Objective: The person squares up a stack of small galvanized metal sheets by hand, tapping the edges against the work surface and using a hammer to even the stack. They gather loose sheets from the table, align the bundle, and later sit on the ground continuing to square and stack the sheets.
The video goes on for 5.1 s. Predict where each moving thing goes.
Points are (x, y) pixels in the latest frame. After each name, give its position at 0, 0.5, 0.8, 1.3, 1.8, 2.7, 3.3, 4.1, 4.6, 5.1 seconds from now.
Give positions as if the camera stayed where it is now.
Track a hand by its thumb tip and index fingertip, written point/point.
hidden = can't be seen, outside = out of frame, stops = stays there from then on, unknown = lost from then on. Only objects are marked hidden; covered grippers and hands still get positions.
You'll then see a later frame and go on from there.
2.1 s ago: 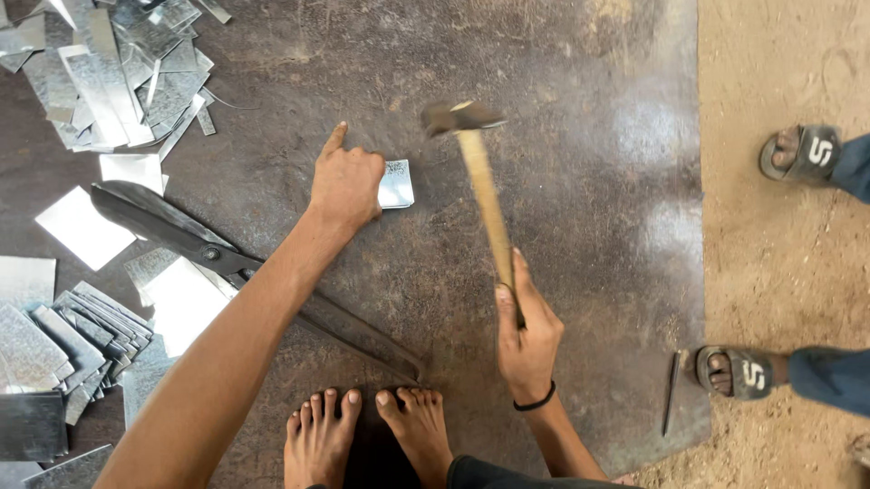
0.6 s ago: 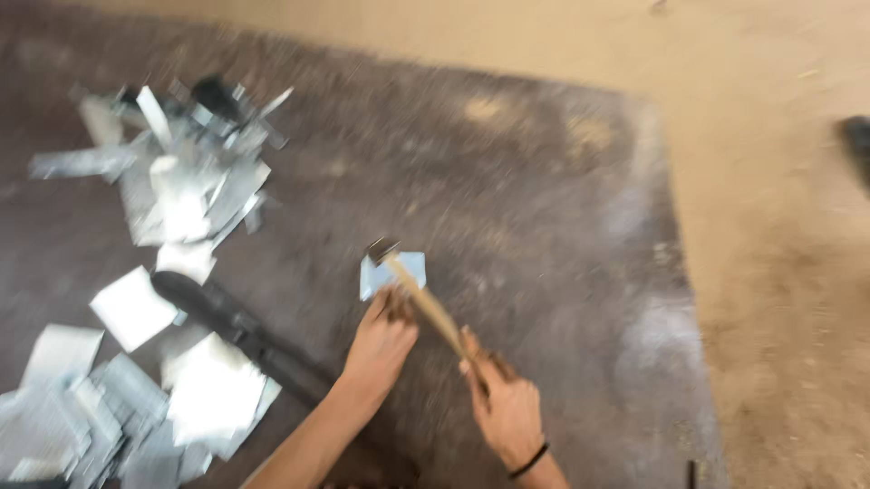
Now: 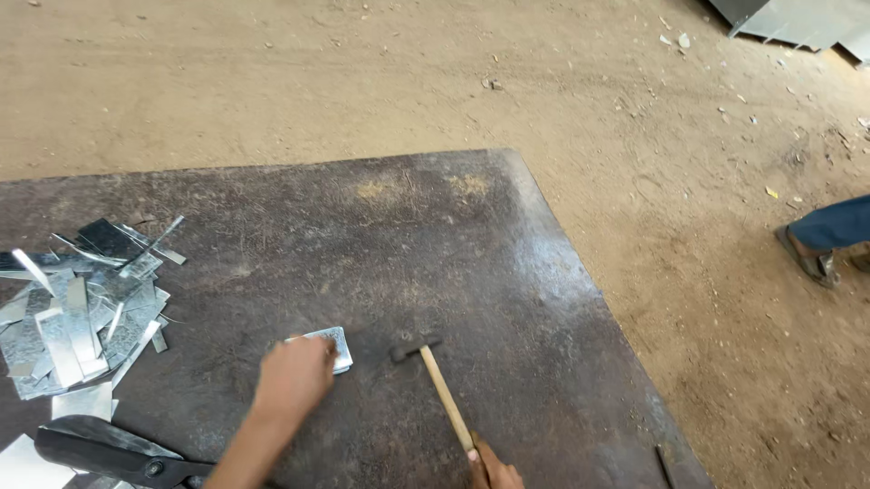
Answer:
wooden-handled hammer: (446, 399) (447, 429) stops
thick squared stack of metal sheets: (324, 352) (318, 368) (329, 368) (323, 400) (334, 415) (340, 415) (350, 421) (326, 411) stops
left hand: (329, 367)/(327, 356) (311, 394)/(306, 357) (316, 405)/(310, 370) (330, 428)/(289, 362) (336, 447)/(296, 376) (327, 429)/(312, 395) (370, 435)/(322, 409) (325, 438)/(316, 392) (332, 445)/(272, 387) (322, 432)/(282, 383)
right hand: (472, 446)/(474, 428) (408, 411)/(403, 383) (328, 400)/(323, 341) (337, 428)/(329, 375) (350, 448)/(355, 359) (345, 430)/(343, 390) (384, 436)/(360, 429) (347, 437)/(371, 360) (341, 433)/(324, 366) (339, 420)/(331, 378)

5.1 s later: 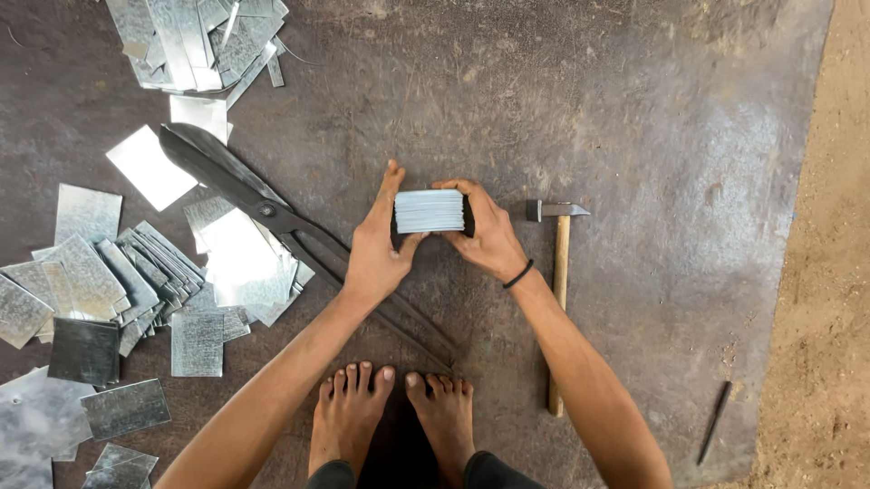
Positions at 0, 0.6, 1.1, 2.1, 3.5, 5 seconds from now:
wooden-handled hammer: (560, 288) (560, 288) (560, 288) (560, 288) (560, 281) (506, 220)
thick squared stack of metal sheets: (430, 212) (427, 194) (432, 193) (430, 184) (429, 179) (431, 172)
left hand: (423, 230)/(398, 166) (411, 220)/(373, 148) (396, 222)/(422, 155) (395, 191)/(414, 159) (439, 228)/(439, 190) (435, 230)/(447, 186)
right hand: (440, 225)/(448, 180) (428, 228)/(444, 177) (428, 216)/(445, 166) (449, 216)/(446, 157) (541, 325)/(571, 317) (529, 303)/(535, 299)

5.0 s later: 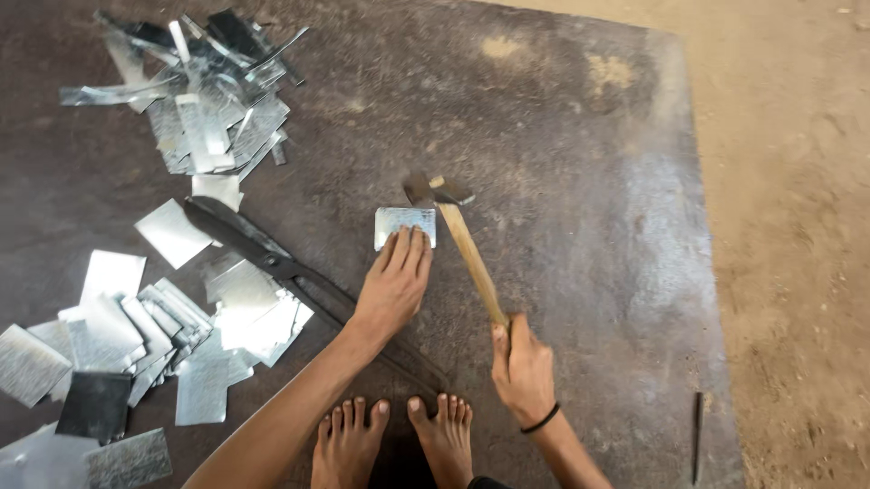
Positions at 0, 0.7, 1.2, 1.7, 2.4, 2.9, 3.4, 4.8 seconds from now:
wooden-handled hammer: (472, 261) (545, 324) (482, 327) (514, 310) (560, 313) stops
thick squared stack of metal sheets: (405, 227) (406, 232) (403, 232) (407, 238) (411, 240) (412, 243) (406, 246) (407, 273)
left hand: (414, 276)/(420, 236) (410, 218)/(381, 185) (410, 224)/(390, 217) (407, 221)/(396, 202) (389, 264)/(397, 216) (387, 283)/(403, 214) (387, 287)/(403, 212) (399, 301)/(397, 223)
right hand: (500, 328)/(506, 326) (533, 374)/(530, 369) (500, 372)/(507, 357) (521, 365)/(534, 354) (406, 267)/(389, 220) (408, 275)/(406, 226) (406, 278)/(414, 212) (406, 309)/(443, 246)

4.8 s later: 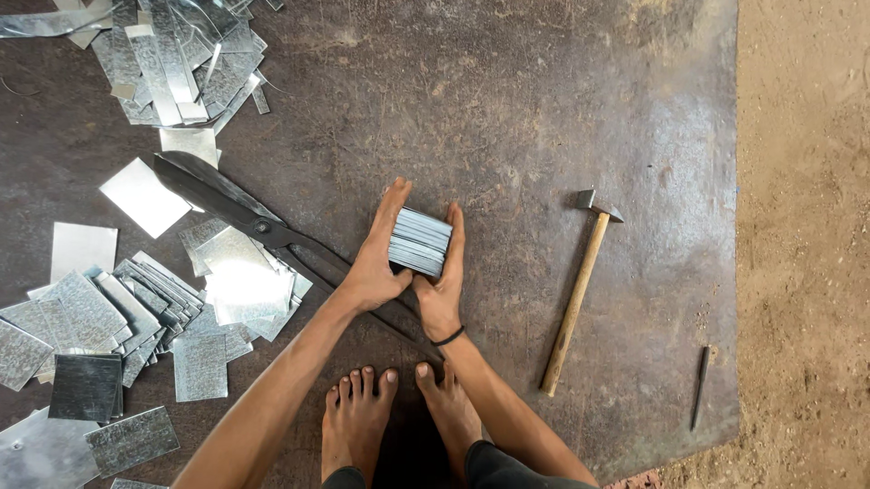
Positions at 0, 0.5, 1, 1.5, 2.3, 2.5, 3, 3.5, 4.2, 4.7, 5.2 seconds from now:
thick squared stack of metal sheets: (420, 242) (418, 249) (420, 245) (418, 243) (372, 167) (375, 165) (381, 164) (385, 148) stops
thin bundle of metal sheets: (242, 276) (242, 276) (242, 276) (242, 276) (242, 276) (242, 276) (242, 276) (242, 276) (238, 260) (240, 239) (192, 301)
left hand: (409, 270)/(406, 183) (401, 275)/(408, 189) (394, 269)/(420, 198) (400, 252)/(413, 216) (380, 217)/(373, 164) (385, 207)/(369, 157) (400, 208)/(377, 169) (201, 277)/(170, 255) unknown
right hand: (417, 278)/(459, 208) (414, 283)/(461, 207) (405, 282)/(455, 202) (408, 264)/(439, 205) (380, 166)/(385, 154) (383, 160)/(390, 156) (464, 44)/outside (427, 216)/(428, 139) (279, 335)/(217, 240) (257, 288)/(207, 240) (256, 315)/(188, 285)

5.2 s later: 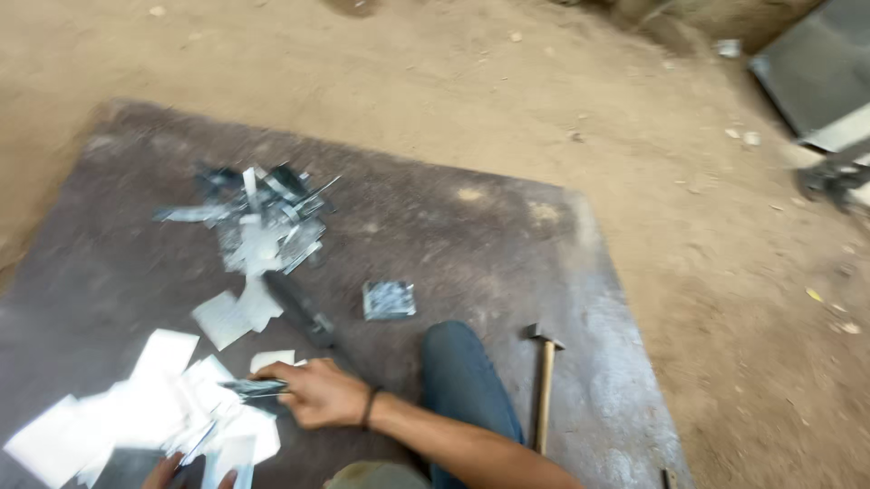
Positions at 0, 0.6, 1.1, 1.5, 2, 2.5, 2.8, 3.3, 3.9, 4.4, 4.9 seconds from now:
thin bundle of metal sheets: (256, 388) (273, 409) (268, 404) (267, 412) (278, 403) (271, 406) (268, 401) (278, 402) (270, 397) (276, 402) (288, 461)
left hand: (230, 464)/(164, 437) (279, 428)/(235, 402) (270, 419)/(238, 404) (273, 422)/(225, 401) (295, 417)/(254, 380) (282, 411)/(245, 375) (298, 409)/(251, 377) (296, 408)/(256, 385) (296, 411)/(258, 384) (296, 419)/(259, 392) (293, 468)/(274, 460)
right hand: (296, 405)/(256, 376) (303, 415)/(292, 390) (289, 410)/(279, 382) (302, 410)/(285, 388) (300, 415)/(274, 381) (264, 413)/(259, 398) (284, 385)/(279, 378) (329, 373)/(325, 366) (298, 407)/(291, 392) (320, 395)/(321, 374) (339, 402)/(309, 383)

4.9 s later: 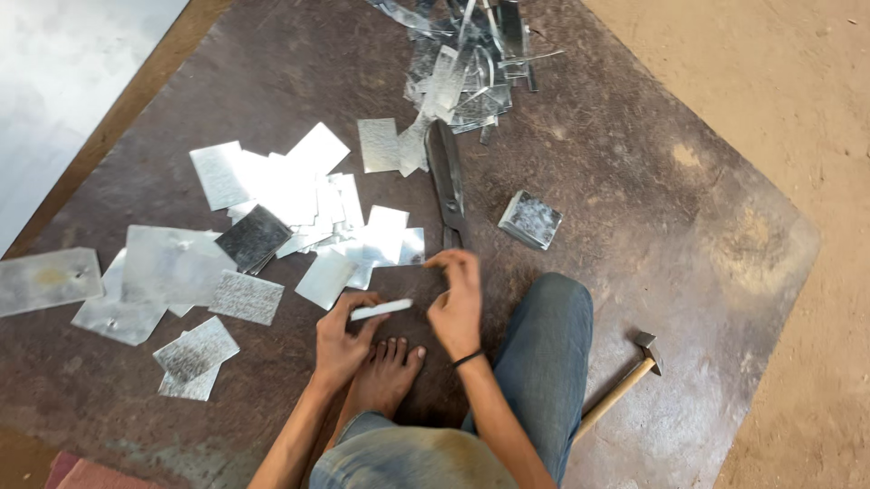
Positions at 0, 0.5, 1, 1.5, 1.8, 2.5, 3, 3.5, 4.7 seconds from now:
thin bundle of metal sheets: (381, 310) (371, 346) (373, 353) (373, 352) (375, 358) (371, 339) (380, 353) stops
fanned bunch of metal sheets: (330, 206) (330, 206) (330, 206) (330, 206) (330, 206) (330, 206) (332, 200) (294, 191) (369, 213)
few small loose metal sheets: (394, 240) (369, 256) (370, 267) (280, 287) (313, 305) (338, 340) hidden hidden hidden
left hand: (381, 317)/(371, 300) (373, 354)/(366, 339) (373, 355)/(368, 340) (371, 356)/(365, 343) (377, 360)/(368, 347) (388, 344)/(355, 309) (384, 353)/(376, 340) stops
right hand: (446, 291)/(431, 259) (383, 262)/(402, 217) (393, 289)/(414, 241) (354, 271)/(314, 266) (384, 302)/(346, 261) (404, 306)/(392, 280) (304, 192)/(359, 153) (240, 202)/(290, 142) (370, 238)/(375, 186)

